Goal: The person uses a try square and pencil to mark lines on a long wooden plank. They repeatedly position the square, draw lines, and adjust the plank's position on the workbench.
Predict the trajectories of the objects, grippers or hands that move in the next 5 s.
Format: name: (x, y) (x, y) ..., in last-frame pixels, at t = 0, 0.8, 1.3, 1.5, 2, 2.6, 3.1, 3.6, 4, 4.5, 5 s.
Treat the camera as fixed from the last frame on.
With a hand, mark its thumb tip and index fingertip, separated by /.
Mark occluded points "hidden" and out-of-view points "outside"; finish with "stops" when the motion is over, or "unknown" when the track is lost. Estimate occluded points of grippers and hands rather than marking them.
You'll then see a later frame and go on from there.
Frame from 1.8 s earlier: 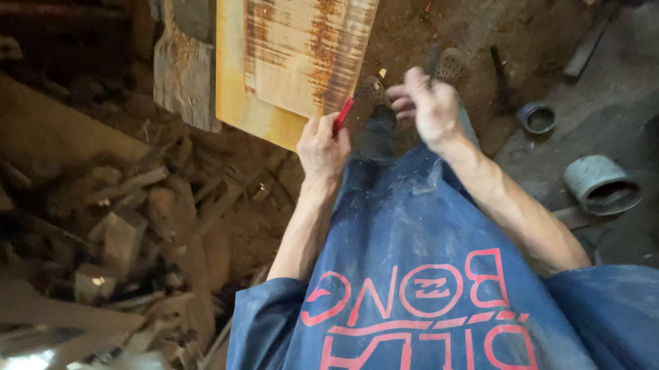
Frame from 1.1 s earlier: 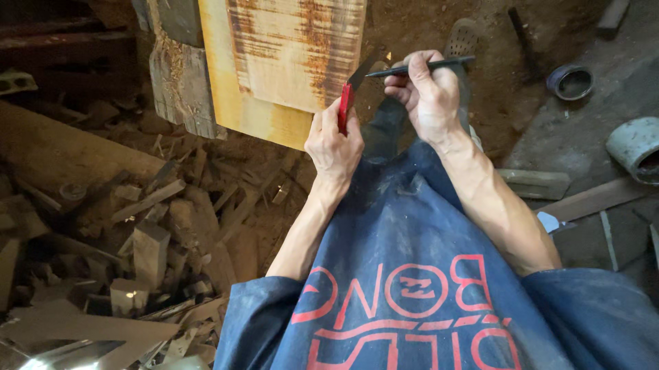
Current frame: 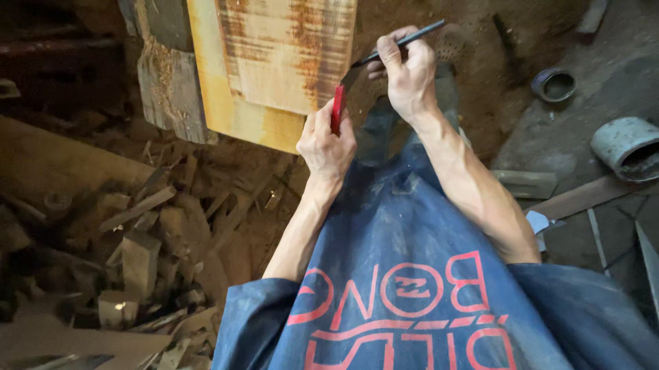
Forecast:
try square with red handle: (342, 90) outside outside hidden hidden hidden hidden hidden hidden hidden hidden
black pencil: (398, 43) outside outside hidden hidden hidden hidden hidden hidden hidden hidden
left hand: (343, 110)/(335, 98) (537, 49)/(547, 23) outside outside unknown
right hand: (383, 36)/(382, 43) outside outside outside unknown

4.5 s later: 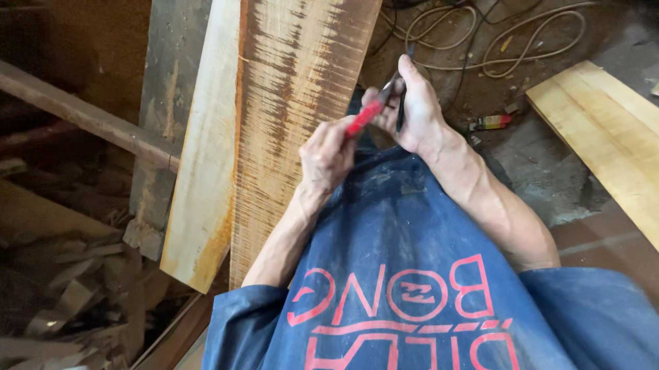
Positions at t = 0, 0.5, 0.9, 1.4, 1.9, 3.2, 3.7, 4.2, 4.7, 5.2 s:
try square with red handle: (379, 101) (346, 97) (345, 92) (347, 90) (348, 92) (471, 105) outside outside outside outside
black pencil: (403, 98) (446, 89) (419, 74) (415, 72) (397, 65) hidden outside outside outside (488, 4)
long plank with dark brown streaks: (293, 103) (293, 103) (293, 103) (293, 103) (293, 103) (293, 103) (345, 30) (280, 14) (264, 14) outside
left hand: (356, 128)/(353, 115) (347, 113)/(337, 110) (347, 110)/(335, 108) (348, 107)/(338, 108) (348, 110)/(339, 109) (460, 132)/(450, 120) (383, 129)/(379, 72) (313, 127)/(312, 72) (291, 133)/(291, 67) (155, 67)/(122, 14)
right hand: (405, 61)/(382, 92) (453, 72)/(437, 88) (426, 62)/(411, 71) (421, 62)/(408, 71) (403, 56)/(394, 64) (485, 41)/(472, 64) (449, 11)/(471, 17) (447, 5)/(463, 15) (443, 10)/(461, 21) (451, 21)/(462, 29)

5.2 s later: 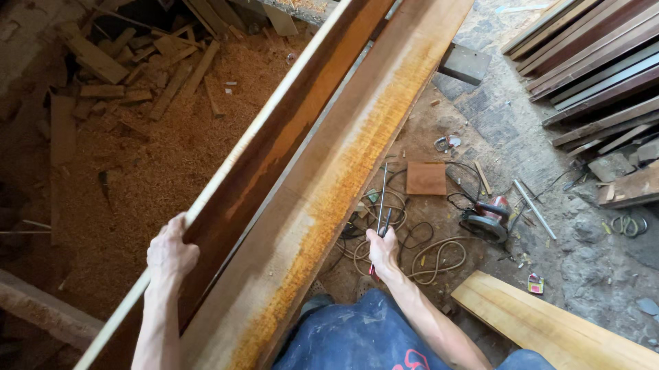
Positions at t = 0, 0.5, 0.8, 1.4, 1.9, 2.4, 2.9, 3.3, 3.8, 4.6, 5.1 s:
try square with red handle: (380, 218) (380, 208) (383, 205) (388, 171) (337, 169) (306, 153) (302, 176) (280, 156) (240, 160) (181, 192) (175, 186)
black pencil: (386, 224) (377, 220) (379, 217) (382, 186) (334, 183) (308, 168) (302, 173) (287, 167) (256, 165) (190, 192) (179, 187)
long plank with dark brown streaks: (242, 185) (233, 173) (216, 156) (216, 156) (216, 156) (216, 156) (216, 156) (216, 156) hidden hidden hidden
long pale plank with yellow-orange edge: (314, 200) (314, 200) (314, 200) (310, 102) (168, 85) (98, 87) (95, 79) (86, 63) outside (2, 346) outside
left hand: (189, 245)/(184, 216) (194, 212)/(169, 196) (237, 219)/(226, 214) (257, 238)/(246, 258) (175, 241)/(171, 271) (177, 233)/(152, 227) (200, 208)/(180, 207) (196, 202)/(181, 214) (206, 223)/(178, 231) (207, 256)/(216, 253) (198, 259)/(225, 261)
right hand: (369, 231)/(376, 236) (369, 221)/(367, 227) (370, 218)/(368, 225) (366, 182)/(367, 192) (314, 186)/(321, 191) (295, 171)/(308, 181) (290, 175)/(294, 188) (281, 172)/(291, 181) (254, 173)/(272, 175) (193, 198)/(189, 181) (180, 201)/(190, 180)

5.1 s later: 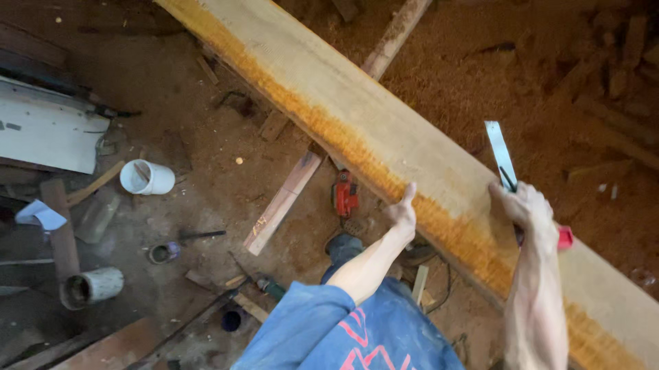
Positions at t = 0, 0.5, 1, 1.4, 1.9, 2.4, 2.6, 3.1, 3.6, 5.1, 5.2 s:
try square with red handle: (509, 177) (478, 243) (458, 255) (450, 270) (369, 326) (379, 317) (459, 357) outside outside outside outside
black pencil: (508, 181) (469, 258) (447, 275) (439, 296) (368, 332) (408, 369) outside outside (447, 369) outside outside
long plank with dark brown streaks: hidden (365, 192) (441, 245) (503, 332) (484, 368) outside (452, 322) outside outside (360, 259) (366, 261)
long pale plank with yellow-orange edge: (422, 164) (380, 176) (410, 234) (468, 299) outside outside hidden hidden hidden (136, 50) (136, 50)
left hand: (412, 184)/(400, 200) (378, 204)/(394, 199) (347, 196)/(357, 198) (341, 183)/(342, 188) (348, 205)/(343, 206) (343, 234)/(336, 230) (338, 238)/(331, 233) (423, 283)/(432, 257) (473, 298)/(459, 270) (455, 343)/(466, 307) (454, 345)/(466, 311)
right hand: (490, 183)/(512, 190) (463, 262)/(495, 261) (460, 281)/(481, 274) (460, 301)/(477, 298) (387, 336)/(395, 332) (379, 339)/(391, 330) (442, 362)/(446, 361) outside (445, 358)/outside (428, 369)/(452, 363) (435, 362)/(455, 363)

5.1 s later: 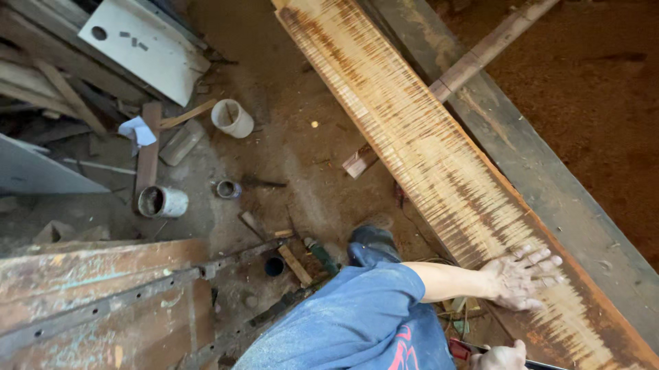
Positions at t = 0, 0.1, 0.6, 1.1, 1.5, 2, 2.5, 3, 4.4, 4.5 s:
try square with red handle: (468, 351) (472, 351) (479, 338) (518, 359) (501, 331) (528, 343) (541, 341) outside outside outside
black pencil: (541, 365) (547, 368) (525, 367) (506, 345) (492, 328) (514, 343) (527, 344) (651, 334) outside outside
long plank with dark brown streaks: (463, 200) (469, 206) (470, 225) (479, 239) (517, 281) (533, 289) (540, 286) (638, 318) outside outside
long pale plank with yellow-orange edge: (278, 4) (278, 4) (278, 4) (278, 4) (278, 4) (278, 4) outside outside (656, 304) (645, 310)
left hand: (541, 307)/(560, 276) (540, 309)/(559, 280) (524, 307)/(551, 284) (523, 315)/(554, 292) (509, 291)/(541, 275) (485, 289)/(516, 307) (490, 283)/(525, 303) (584, 254)/(629, 269) outside/(650, 243) outside/(654, 254)
right hand: (491, 339)/(517, 341) (502, 333)/(520, 341) (517, 339)/(510, 342) (516, 340)/(500, 336) (499, 315)/(480, 309) (522, 333)/(504, 328) (531, 328)/(514, 338) (658, 328)/(625, 327) (651, 339)/(636, 337) (632, 342)/(613, 339)

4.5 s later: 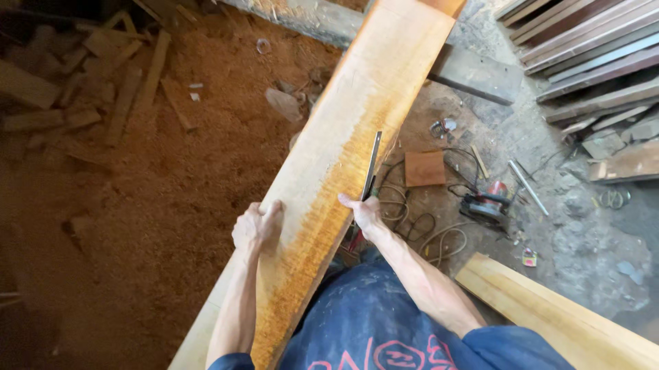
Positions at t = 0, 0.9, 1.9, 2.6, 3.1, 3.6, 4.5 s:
try square with red handle: (369, 180) (279, 251) (304, 251) stops
black pencil: (369, 189) (271, 254) (365, 216) (454, 131) (465, 90) outside (487, 56)
long plank with dark brown streaks: (448, 6) hidden hidden outside outside outside (466, 14)
long pale plank with yellow-orange edge: (309, 195) (251, 310) (298, 221) (325, 178) (327, 188) (344, 129) (357, 82)
left hand: (278, 204)/(260, 206) (296, 288)/(270, 294) (294, 204)/(273, 190) (401, 104)/(396, 91) (383, 58)/(372, 46) (380, 36)/(371, 36) (390, 24)/(374, 28)
right hand: (339, 196)/(342, 193) (275, 255)/(269, 237) (358, 213)/(362, 212) (447, 138)/(445, 141) (457, 95)/(455, 96) (419, 1)/outside (494, 16)/(486, 29)

